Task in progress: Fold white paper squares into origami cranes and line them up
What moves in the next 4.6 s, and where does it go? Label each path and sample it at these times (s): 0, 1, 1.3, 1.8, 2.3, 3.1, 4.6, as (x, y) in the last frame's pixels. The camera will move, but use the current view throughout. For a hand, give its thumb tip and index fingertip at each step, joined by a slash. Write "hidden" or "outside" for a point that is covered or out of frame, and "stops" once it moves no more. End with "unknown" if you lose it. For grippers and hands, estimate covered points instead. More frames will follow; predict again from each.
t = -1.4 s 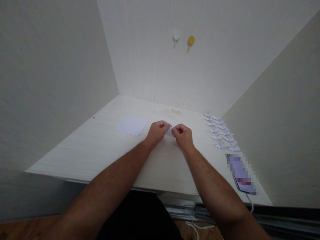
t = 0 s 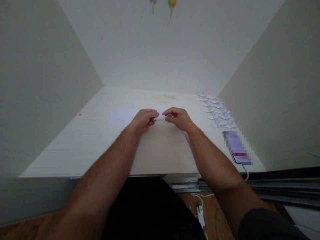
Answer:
folded white origami paper: (161, 117) (164, 117) (164, 117) (163, 118) (160, 112) (160, 113) (159, 110)
left hand: (161, 115)/(157, 116) (164, 122)/(163, 120) (164, 122)/(163, 121) (166, 121)/(162, 123) (163, 114)/(160, 114) (163, 113)/(161, 114) (163, 109)/(160, 112)

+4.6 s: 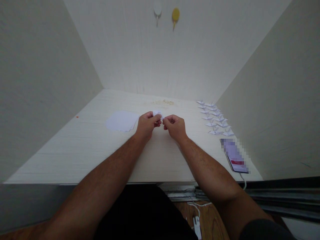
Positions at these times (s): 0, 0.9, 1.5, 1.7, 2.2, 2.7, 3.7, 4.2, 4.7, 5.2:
folded white origami paper: (158, 116) (159, 115) (157, 117) (158, 119) (160, 119) (158, 119) (161, 119) (163, 122) stops
left hand: (162, 115)/(160, 118) (164, 117)/(160, 119) (164, 117)/(162, 117) (160, 113)/(159, 116) (165, 119)/(162, 119) (162, 118)/(160, 118) (163, 118)/(161, 116) (163, 123)/(162, 120) (161, 121)/(161, 118) (163, 121)/(162, 118)

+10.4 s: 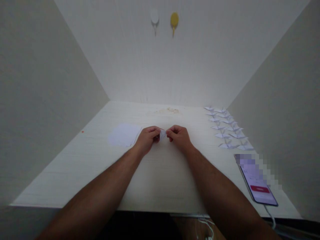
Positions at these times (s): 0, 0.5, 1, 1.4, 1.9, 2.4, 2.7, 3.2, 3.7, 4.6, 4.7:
left hand: (162, 131)/(163, 134) (163, 131)/(165, 129) (163, 129)/(166, 129) (164, 130)/(167, 130) (164, 130)/(162, 132) (165, 131)/(162, 133) (165, 131)/(163, 132) (165, 133)/(165, 129) (165, 132)/(165, 129) (169, 139)/(170, 128) (169, 139)/(170, 128)

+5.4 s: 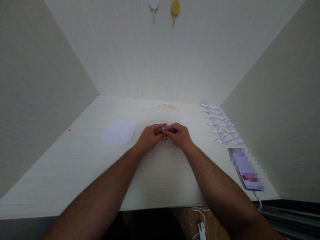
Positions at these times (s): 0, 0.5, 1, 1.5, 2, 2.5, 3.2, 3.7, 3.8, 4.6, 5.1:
left hand: (168, 136)/(168, 125) (167, 137)/(168, 125) (165, 136)/(169, 126) (165, 135)/(168, 125) (166, 134)/(166, 127) (164, 133)/(165, 126) (164, 135)/(168, 128) (162, 133)/(167, 127) (162, 133)/(167, 127) (163, 132)/(166, 126) (165, 129)/(166, 128)
right hand: (164, 132)/(165, 132) (165, 132)/(165, 132) (168, 132)/(168, 133) (169, 130)/(168, 131) (169, 130)/(167, 130) (164, 132)/(167, 124) (170, 128)/(168, 128) (169, 130)/(168, 129) (170, 130)/(168, 128) (171, 128)/(172, 127) (171, 129)/(166, 129)

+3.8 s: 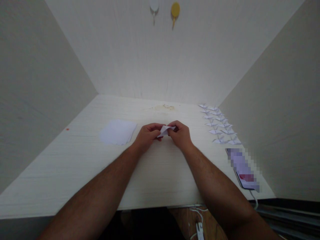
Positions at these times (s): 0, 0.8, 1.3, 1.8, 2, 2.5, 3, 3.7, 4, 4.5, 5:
left hand: (161, 133)/(166, 127) (162, 132)/(165, 126) (164, 129)/(165, 128) (165, 129)/(165, 130) (164, 129)/(163, 130) (164, 127)/(164, 128) (166, 128)/(164, 129) (164, 128)/(162, 132) (165, 131)/(161, 132) stops

